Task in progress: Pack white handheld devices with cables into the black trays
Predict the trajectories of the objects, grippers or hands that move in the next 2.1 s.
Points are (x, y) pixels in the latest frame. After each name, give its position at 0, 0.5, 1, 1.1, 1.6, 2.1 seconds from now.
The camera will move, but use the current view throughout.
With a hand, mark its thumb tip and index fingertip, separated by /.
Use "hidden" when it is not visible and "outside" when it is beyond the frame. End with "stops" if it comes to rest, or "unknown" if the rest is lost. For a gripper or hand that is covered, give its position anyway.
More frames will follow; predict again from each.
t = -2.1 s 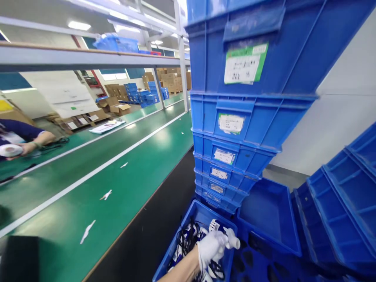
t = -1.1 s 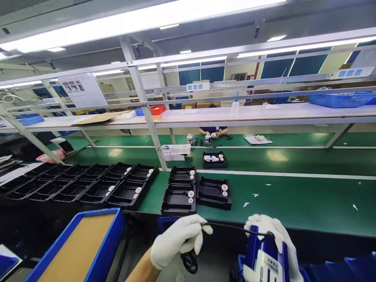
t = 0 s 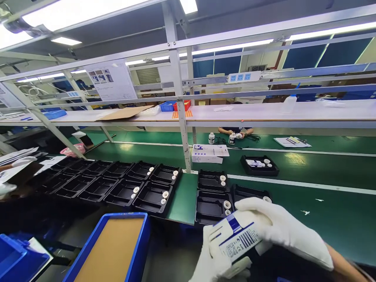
white and blue handheld device with black cable: (238, 239) (260, 203) (286, 170) (267, 182) (252, 188) (254, 187)
left hand: (249, 275)/(227, 231) (226, 208)/(239, 230) (218, 194)/(225, 202) (225, 164)/(227, 168) (244, 152)/(245, 160) (249, 147)/(252, 154)
right hand: (249, 234)/(234, 209) (268, 205)/(246, 198) (288, 182)/(283, 168) (271, 198)/(260, 184) (249, 204)/(244, 196) (253, 160)/(250, 162)

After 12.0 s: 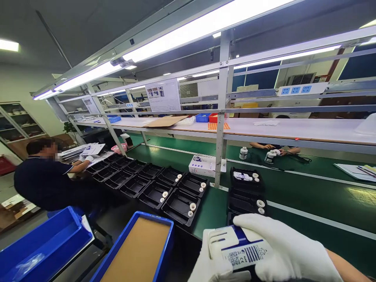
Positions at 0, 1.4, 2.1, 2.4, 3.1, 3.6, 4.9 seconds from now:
white and blue handheld device with black cable: (238, 251) (259, 198) (262, 214) (259, 222) (263, 240) (262, 240) (263, 234)
left hand: (235, 275)/(231, 234) (265, 187)/(247, 178) (264, 205)/(249, 188) (247, 209)/(244, 191) (242, 252)/(246, 203) (239, 252)/(244, 205) unknown
right hand: (255, 270)/(232, 222) (264, 197)/(256, 204) unknown

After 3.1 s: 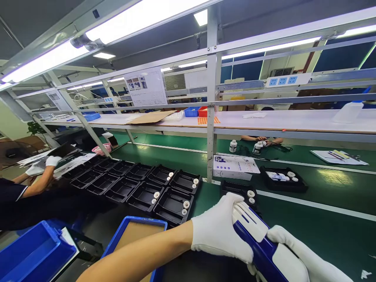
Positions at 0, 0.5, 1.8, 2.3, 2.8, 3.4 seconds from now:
white and blue handheld device with black cable: (261, 243) (260, 242) (261, 235) (273, 223) (251, 191) (235, 186)
right hand: (271, 227)/(250, 257) (273, 230)/(249, 253) (266, 247)/(255, 206) (286, 228)/(283, 226) (256, 203)/(249, 187) (238, 197)/(233, 185)

